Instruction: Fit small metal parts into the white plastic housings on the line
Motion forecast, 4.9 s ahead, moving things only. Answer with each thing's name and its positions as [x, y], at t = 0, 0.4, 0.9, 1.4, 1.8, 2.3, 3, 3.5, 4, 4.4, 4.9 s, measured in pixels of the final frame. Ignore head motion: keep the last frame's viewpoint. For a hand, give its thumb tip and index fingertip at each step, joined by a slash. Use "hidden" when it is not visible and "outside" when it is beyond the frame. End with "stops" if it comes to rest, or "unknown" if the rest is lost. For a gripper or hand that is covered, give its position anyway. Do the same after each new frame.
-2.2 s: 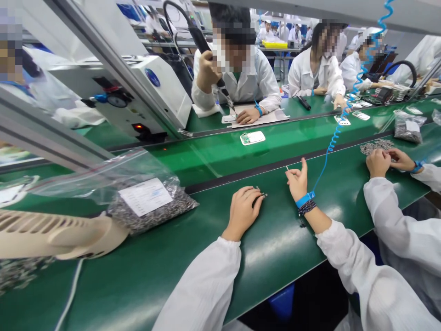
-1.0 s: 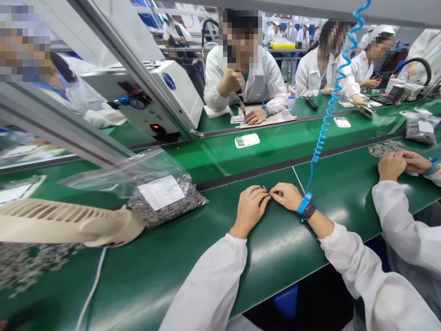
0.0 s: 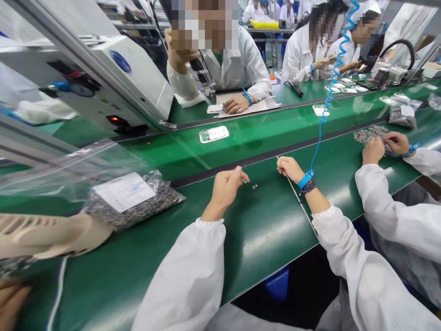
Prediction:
left hand: [240, 166]/[246, 184] [250, 184]/[249, 181] [251, 185]/[250, 185] [250, 185]/[250, 186] [252, 187]/[254, 188] [256, 188]/[256, 187] [253, 189]/[255, 188] [254, 189]/[255, 190] [247, 190]/[247, 194] [249, 190]/[249, 194] [251, 190]/[251, 195]
right hand: [279, 165]/[280, 169] [253, 180]/[254, 182] [251, 182]/[252, 184] [252, 183]/[250, 183] [256, 184]/[251, 186] [259, 183]/[256, 185] [258, 184]/[255, 185] [259, 185]/[256, 186] [260, 186]/[257, 184] [257, 186]/[255, 186] [271, 168]/[271, 167]

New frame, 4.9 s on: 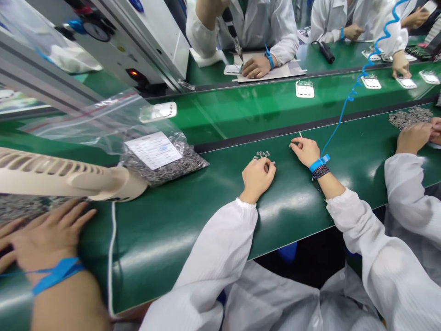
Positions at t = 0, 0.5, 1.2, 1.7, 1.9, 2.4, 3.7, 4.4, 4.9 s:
left hand: [270, 164]/[270, 169] [271, 161]/[272, 164] [273, 162]/[274, 161] [274, 164]/[275, 163] [274, 163]/[275, 163] [274, 164]/[275, 164] [274, 164]/[275, 164] [274, 163]/[275, 164] [278, 164]/[279, 163]
right hand: [292, 145]/[291, 143] [277, 161]/[273, 160] [278, 160]/[276, 162] [281, 161]/[277, 162] [279, 161]/[275, 161] [280, 161]/[277, 163] stops

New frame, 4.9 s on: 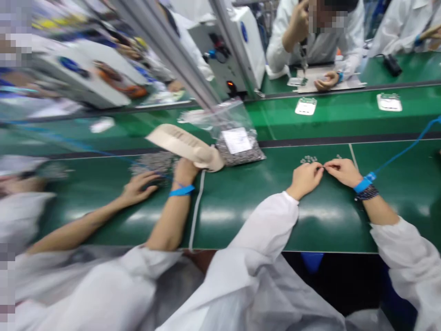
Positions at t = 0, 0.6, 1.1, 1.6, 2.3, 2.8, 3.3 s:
small metal part: [324, 166] [322, 167] [337, 155] [330, 159] [324, 161] [323, 161] [319, 166]
right hand: [324, 168]/[320, 169] [323, 169]/[321, 170] [340, 153]/[337, 154] [332, 158]/[330, 157] [326, 162]/[324, 161] [326, 162]/[323, 161] [322, 168]/[318, 167]

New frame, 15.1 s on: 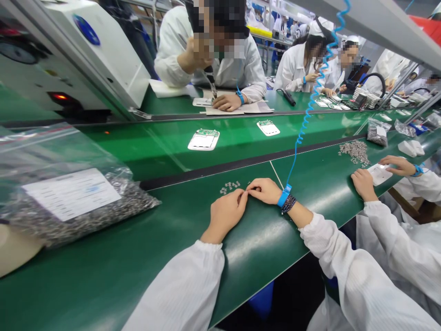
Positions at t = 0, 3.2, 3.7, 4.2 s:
right hand: [249, 192]/[245, 195] [352, 188]/[347, 184] [366, 182]/[349, 179] [338, 171]/[335, 165]

